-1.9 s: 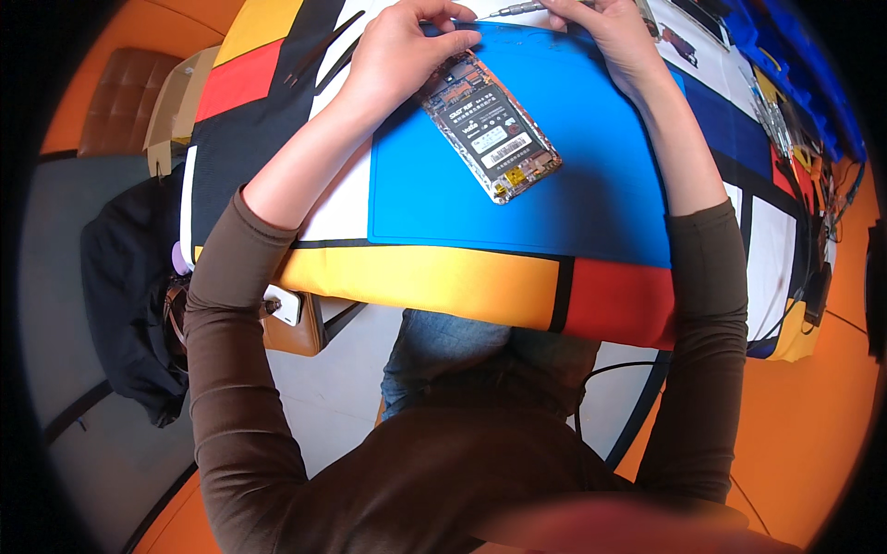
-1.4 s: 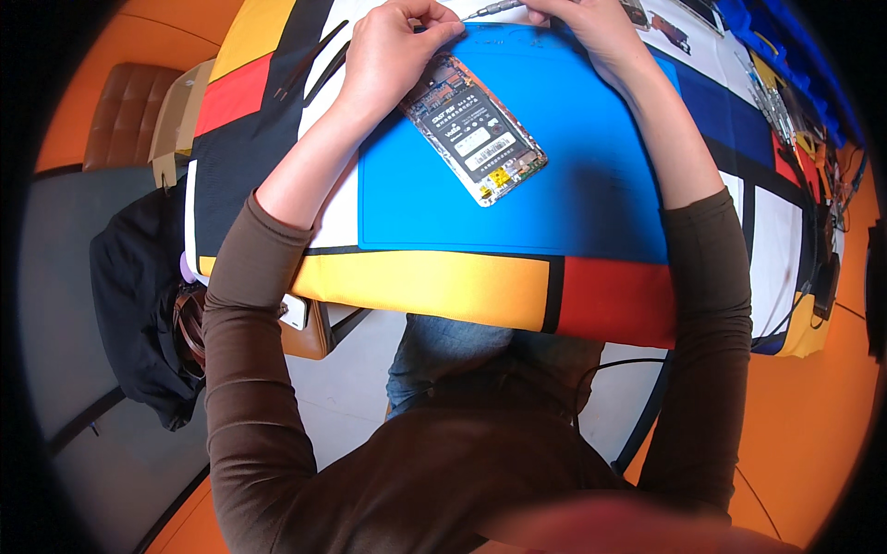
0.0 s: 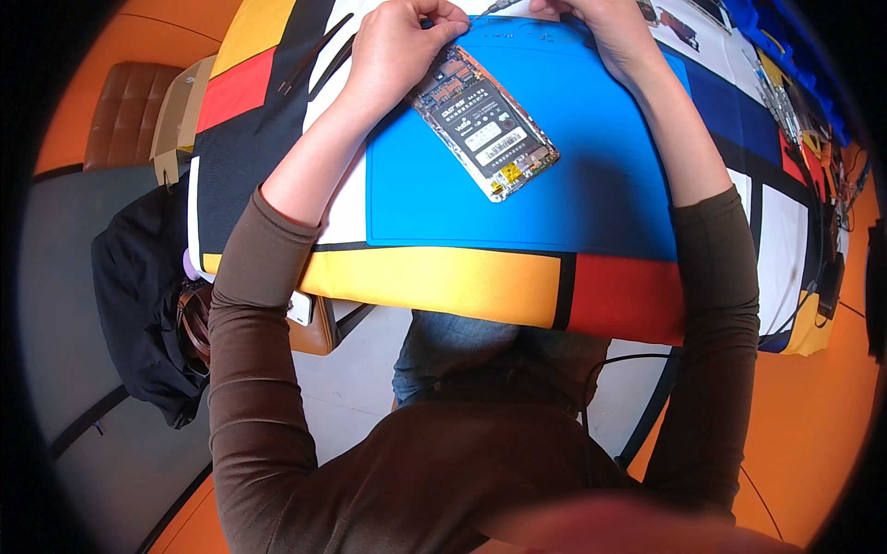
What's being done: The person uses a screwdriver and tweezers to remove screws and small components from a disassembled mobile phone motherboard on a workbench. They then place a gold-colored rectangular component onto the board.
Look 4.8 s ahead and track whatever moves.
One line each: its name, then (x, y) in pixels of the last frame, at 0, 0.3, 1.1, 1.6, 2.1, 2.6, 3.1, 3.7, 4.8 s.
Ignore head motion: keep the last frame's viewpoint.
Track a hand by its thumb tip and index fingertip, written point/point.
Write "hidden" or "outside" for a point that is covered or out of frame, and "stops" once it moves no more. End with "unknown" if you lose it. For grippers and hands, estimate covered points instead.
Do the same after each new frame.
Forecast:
silver precision screwdriver: (507, 3) (504, 4) (497, 6) (500, 15) (503, 27) (512, 68) stops
opened phone with exposed battery: (481, 120) (482, 120) (481, 120) (487, 115) (503, 112) (519, 121) stops
left hand: (457, 28)/(454, 30) (457, 28)/(455, 30) (459, 29)/(457, 28) (439, 11)/(443, 11) (431, 101)/(443, 89) (435, 140)/(449, 114) (439, 141)/(450, 111) stops
right hand: outside outside outside outside outside/(524, 9) (520, 35)/(515, 53) stops

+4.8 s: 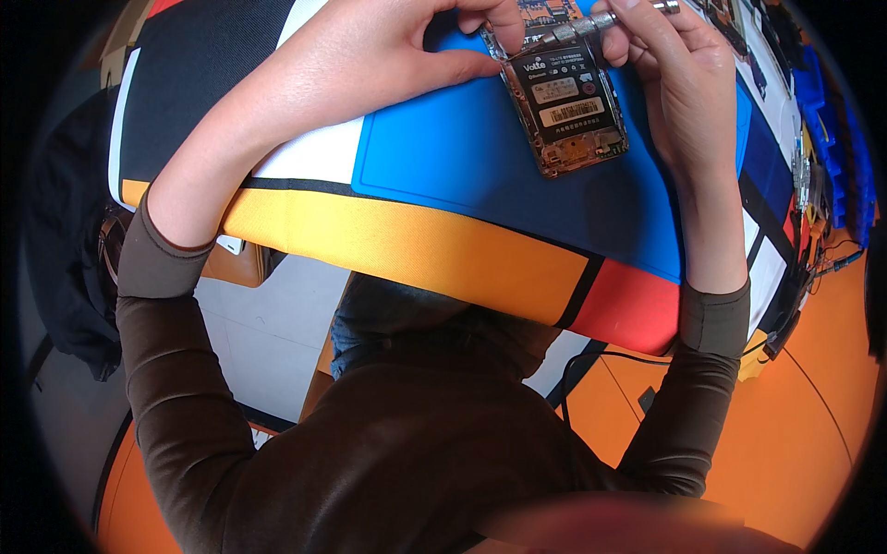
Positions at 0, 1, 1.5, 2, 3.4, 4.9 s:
left hand: (482, 70)/(510, 43) (493, 62)/(497, 47) (490, 54)/(502, 38) (483, 54)/(499, 38) (488, 63)/(500, 48) (484, 61)/(494, 46)
right hand: outside/(608, 14) outside/(612, 11) outside/(608, 13) (613, 5)/(609, 18) (608, 17)/(609, 25) (620, 17)/(660, 46)

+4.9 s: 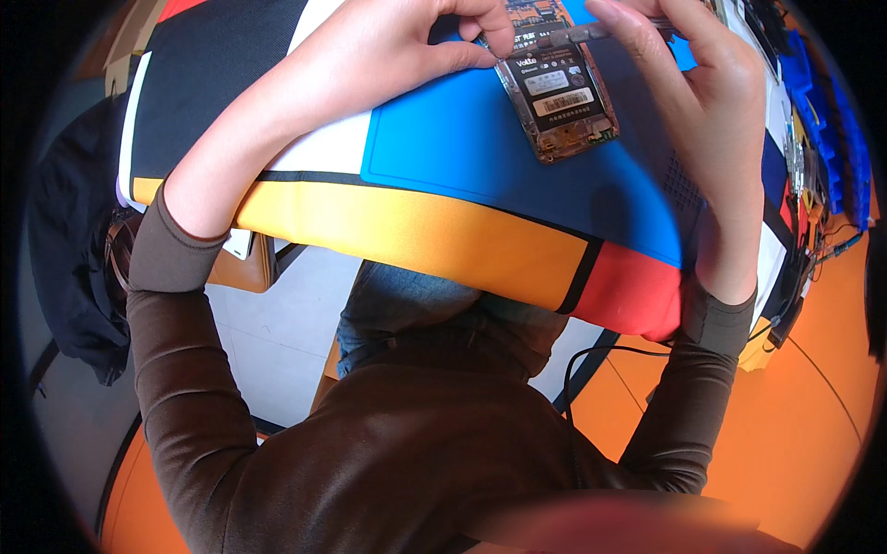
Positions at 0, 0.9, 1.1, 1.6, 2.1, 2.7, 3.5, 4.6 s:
silver precision screwdriver: (585, 33) (620, 40) (673, 83) (680, 107) (688, 168) stops
black curved tweezers: hidden hidden outside hidden hidden (682, 26) (659, 80) (656, 84)
opened phone with exposed battery: (549, 66) (547, 63) (537, 64) (537, 64) (537, 64) (539, 63) (572, 73) (569, 72)
left hand: (479, 60)/(489, 46) (513, 49)/(508, 47) outside outside outside (480, 11)/(480, 2) (503, 53)/(496, 12) (507, 53)/(499, 20)
right hand: (601, 12)/(639, 36) (634, 15)/(649, 32) (662, 35)/(684, 65) (682, 44)/(698, 37) outside (643, 30)/(664, 40) (595, 79)/(601, 61) (596, 83)/(600, 64)

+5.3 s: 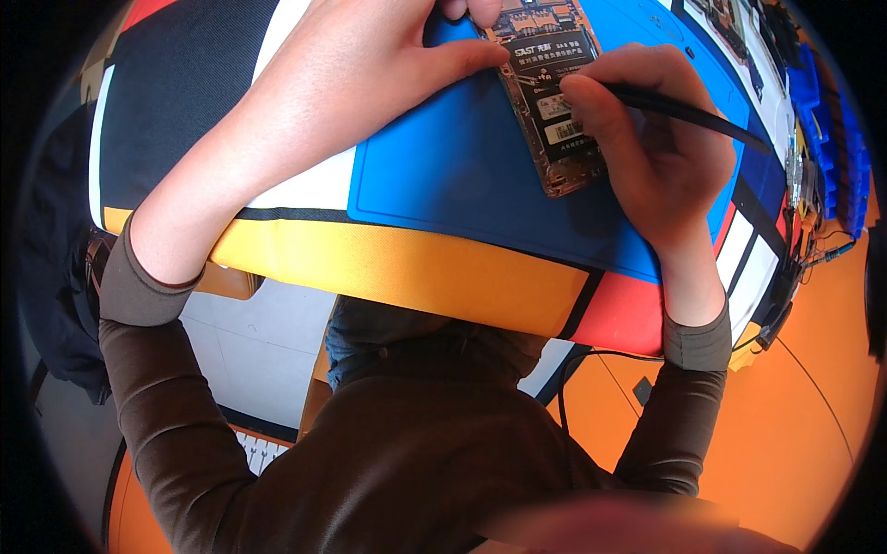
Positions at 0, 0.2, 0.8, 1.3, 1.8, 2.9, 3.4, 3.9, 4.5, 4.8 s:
black curved tweezers: (651, 102) (660, 107) (651, 118) (652, 133) (664, 134) (627, 185) (594, 217) (594, 219) stops
opened phone with exposed battery: (552, 82) (564, 85) (556, 83) (564, 85) (577, 88) (569, 86) (576, 87) stops
left hand: (489, 57)/(478, 21) (496, 62)/(486, 26) (491, 60)/(481, 28) (504, 61)/(493, 31) (510, 61)/(500, 29) (504, 60)/(499, 30) (503, 68)/(526, 58) (502, 81)/(525, 70) stops
right hand: (577, 97)/(584, 79) (588, 98)/(596, 80) (577, 103)/(592, 87) (577, 113)/(594, 95) (588, 113)/(605, 95) (557, 145)/(573, 124) (545, 155)/(568, 138) (548, 157)/(574, 146) stops

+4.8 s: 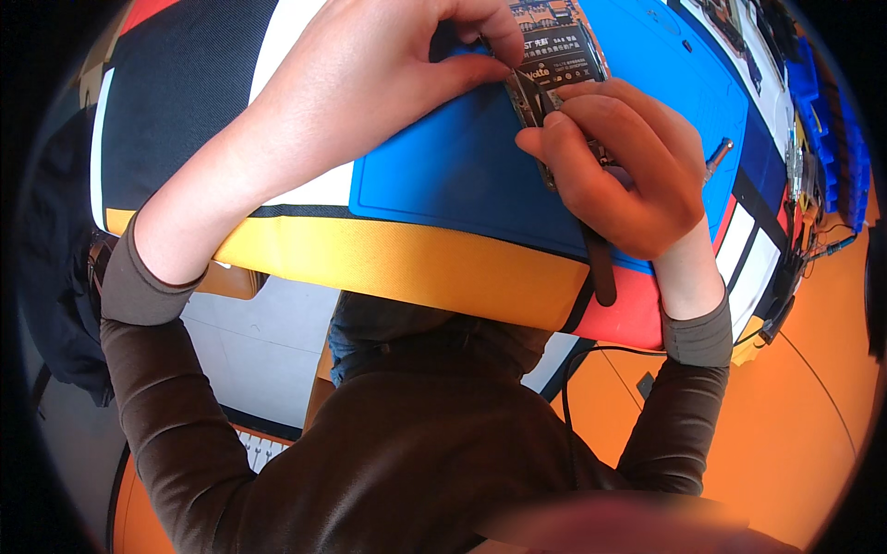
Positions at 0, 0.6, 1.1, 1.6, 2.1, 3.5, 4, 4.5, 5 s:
silver precision screwdriver: (717, 159) (717, 159) (717, 159) (717, 159) (717, 159) (685, 156) (756, 68) (705, 5) outside
black curved tweezers: (582, 211) (694, 84) (815, 96) (784, 113) (780, 112) outside outside outside outside
opened phone with exposed battery: (557, 73) (565, 87) (495, 65) (529, 73) (529, 73) (529, 73) (529, 73) (531, 64) (525, 67)
left hand: (484, 79)/(501, 62) (486, 97)/(494, 85) (436, 113)/(446, 104) outside outside outside outside outside outside
right hand: (529, 142)/(552, 131) (644, 62)/(649, 55) (785, 45)/(777, 54) (762, 80)/(750, 72) (753, 70)/(741, 74) (683, 155)/(694, 139) (760, 92)/(746, 74) unknown

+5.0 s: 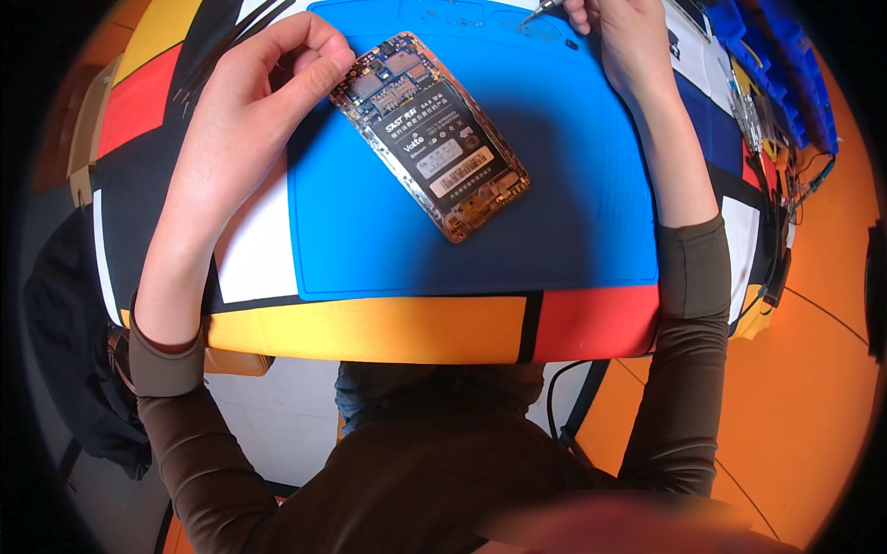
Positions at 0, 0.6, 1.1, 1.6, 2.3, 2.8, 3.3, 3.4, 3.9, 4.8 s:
silver precision screwdriver: (550, 6) (549, 9) (537, 8) (534, 7) (504, 28) (447, 82) (438, 91) (437, 89) (434, 94) (424, 103)
left hand: (349, 72)/(341, 72) (337, 76)/(334, 68) (343, 71)/(338, 71) (348, 73)/(340, 73) (371, 115)/(377, 102) (364, 149)/(377, 120) (365, 154)/(379, 127) (371, 150)/(385, 125) (365, 153)/(382, 121) (372, 155)/(371, 133)
right hand: outside outside outside outside outside (468, 27)/(479, 46) (454, 40)/(469, 55) (454, 41)/(469, 56) (448, 48)/(464, 63) (430, 61)/(460, 73)

